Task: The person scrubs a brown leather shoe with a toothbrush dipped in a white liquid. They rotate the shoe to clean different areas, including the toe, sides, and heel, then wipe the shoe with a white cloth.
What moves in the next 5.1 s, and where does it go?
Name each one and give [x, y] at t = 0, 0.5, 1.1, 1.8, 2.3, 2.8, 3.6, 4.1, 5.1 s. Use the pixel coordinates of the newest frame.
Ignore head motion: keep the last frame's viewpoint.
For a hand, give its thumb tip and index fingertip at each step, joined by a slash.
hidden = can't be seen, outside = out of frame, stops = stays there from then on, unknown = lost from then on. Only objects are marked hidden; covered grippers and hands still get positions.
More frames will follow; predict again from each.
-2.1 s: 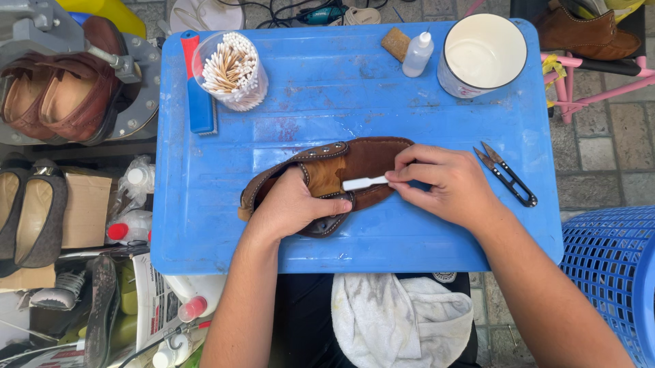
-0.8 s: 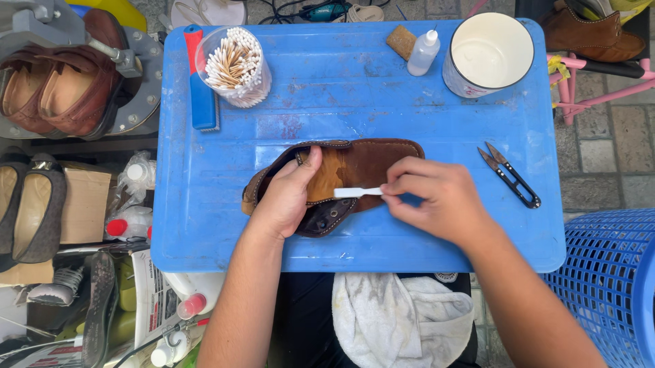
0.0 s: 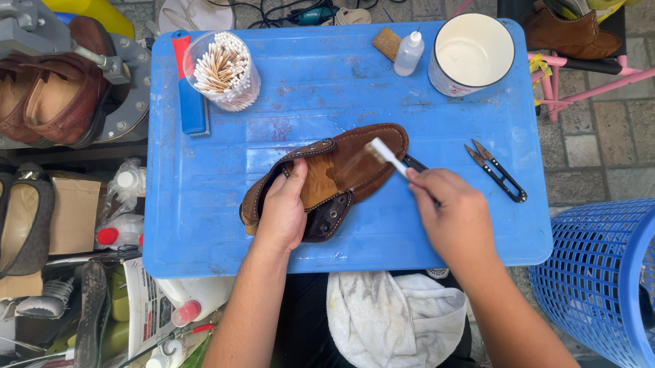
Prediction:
white toothbrush: [402, 169] [396, 165] [362, 183] [381, 166] [411, 156] [485, 72] [395, 176] [358, 205] [362, 189]
left hand: [297, 161]/[316, 155] [294, 155]/[317, 153] [328, 158]/[309, 173] [307, 148]/[310, 145] [298, 151]/[304, 147] [301, 151]/[307, 151] [297, 153]/[305, 151] [298, 151]/[307, 154] [302, 158]/[310, 158]
right hand: [413, 184]/[410, 175] [400, 182]/[404, 168] [366, 201]/[367, 189] [387, 183]/[385, 171] [414, 175]/[414, 162] [493, 73]/[492, 67] [397, 203]/[396, 182] [367, 227]/[361, 206] [372, 206]/[367, 183]

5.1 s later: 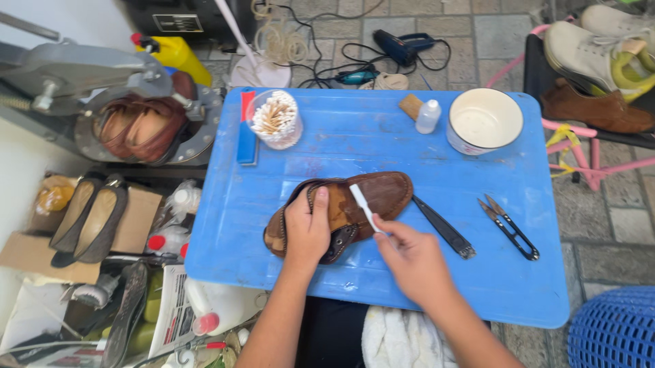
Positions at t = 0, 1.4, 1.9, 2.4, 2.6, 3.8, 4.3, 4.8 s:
white toothbrush: [372, 220] [495, 136] [397, 213] [371, 237] [375, 234] [370, 247] [372, 246] [497, 138]
left hand: [322, 188]/[329, 189] [324, 187]/[344, 191] [328, 185]/[345, 193] [324, 186]/[344, 190] [323, 186]/[344, 189] [325, 188]/[346, 188] [322, 189]/[342, 190] [328, 195]/[326, 188]
right hand: [379, 235]/[377, 215] [498, 144]/[495, 133] [405, 238]/[403, 212] [374, 258]/[375, 233] [379, 258]/[380, 233] [373, 268]/[375, 242] [376, 273]/[378, 247] [500, 160]/[503, 133]

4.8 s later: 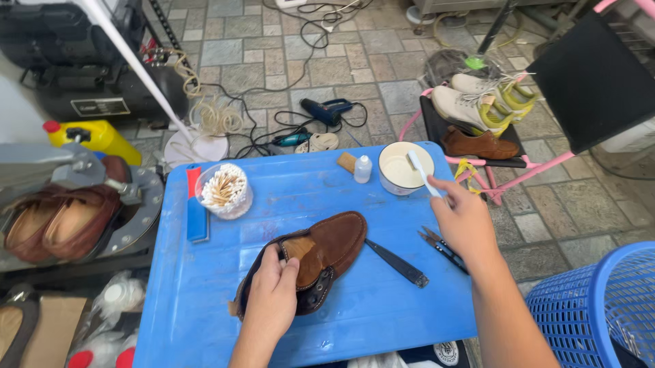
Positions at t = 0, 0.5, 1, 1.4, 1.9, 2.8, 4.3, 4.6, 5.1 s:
white toothbrush: [429, 185] [426, 177] [340, 263] [327, 271] [317, 271] [316, 256] [338, 261] [334, 265] [339, 262]
left hand: [293, 258]/[289, 250] [281, 239]/[290, 244] [284, 242]/[300, 240] [285, 241]/[299, 242] [288, 248]/[303, 238] [289, 260]/[302, 238] [293, 270]/[305, 238] stops
right hand: [435, 203]/[432, 180] [429, 191]/[427, 178] [353, 278]/[348, 253] [334, 291]/[330, 267] [327, 291]/[319, 267] [324, 274]/[317, 252] [347, 279]/[342, 257] [340, 282]/[334, 260] [350, 276]/[344, 257]

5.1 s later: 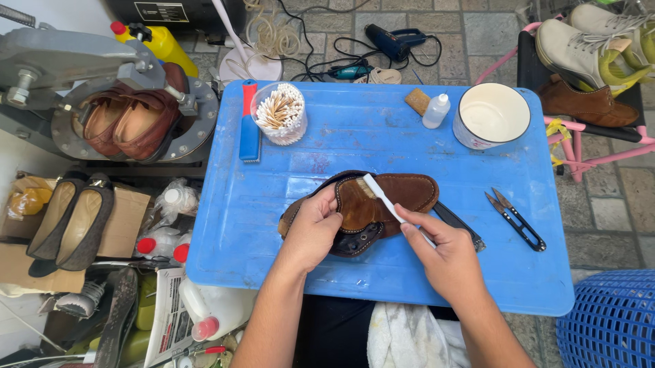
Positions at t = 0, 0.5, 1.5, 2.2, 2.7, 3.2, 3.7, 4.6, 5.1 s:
white toothbrush: [394, 211] [400, 230] [506, 133] [469, 169] [387, 216] [365, 220] [382, 215] [375, 198] [374, 211]
left hand: [344, 216]/[361, 184] [344, 215]/[361, 185] [340, 191]/[352, 186] [338, 192]/[352, 183] [338, 193]/[351, 180] [340, 198]/[355, 185] [340, 203]/[352, 180] [331, 193]/[351, 195] [330, 191]/[350, 195]
right hand: [404, 227]/[400, 206] [407, 249]/[403, 226] [512, 146]/[511, 128] [481, 192]/[478, 172] [391, 243]/[392, 216] [373, 248]/[373, 223] [391, 241]/[391, 217] [387, 204]/[386, 198] [382, 215]/[384, 211]

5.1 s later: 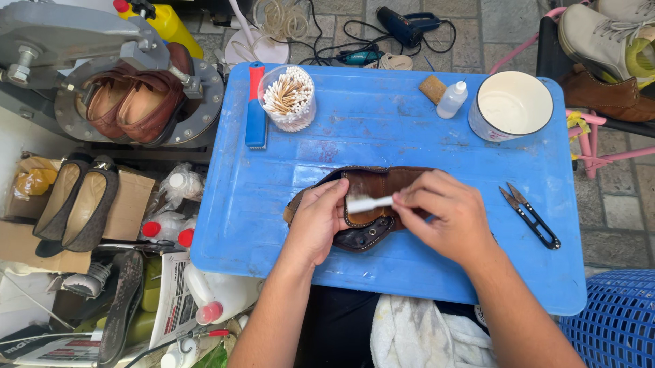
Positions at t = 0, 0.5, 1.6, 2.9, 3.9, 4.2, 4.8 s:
white toothbrush: [389, 201] [406, 214] [545, 104] [412, 203] [415, 205] [424, 200] [412, 210]
left hand: [343, 179]/[363, 183] [346, 178]/[364, 184] [359, 185]/[360, 204] [349, 181]/[354, 206] [346, 181]/[359, 194] stops
right hand: [397, 206]/[400, 202] [416, 216]/[420, 214] [551, 113]/[559, 106] [419, 210]/[420, 203] [422, 210]/[427, 203] [429, 205]/[437, 200] [421, 212]/[426, 207]

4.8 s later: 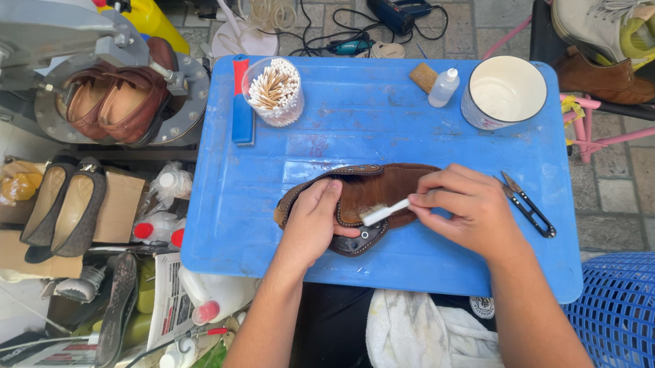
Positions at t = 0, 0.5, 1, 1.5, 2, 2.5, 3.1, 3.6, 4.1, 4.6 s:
white toothbrush: [403, 204] [407, 201] [383, 210] [394, 203] [391, 216] [395, 196] [392, 184] [400, 174] [406, 193] [407, 210]
left hand: [336, 178]/[354, 185] [336, 182]/[355, 183] [343, 181]/[362, 187] [339, 182]/[359, 185] [338, 179]/[358, 191] [343, 186]/[359, 185] [356, 210]/[370, 183] [360, 215]/[375, 184] [358, 212]/[374, 189] [356, 216]/[370, 186]
right hand: [413, 206]/[417, 201] [417, 208]/[424, 203] [390, 219]/[395, 214] [399, 206]/[409, 205] [400, 216]/[410, 213] [402, 198]/[412, 197] [398, 191]/[409, 188] [409, 180]/[420, 178] [411, 201]/[419, 197] [413, 216]/[420, 212]

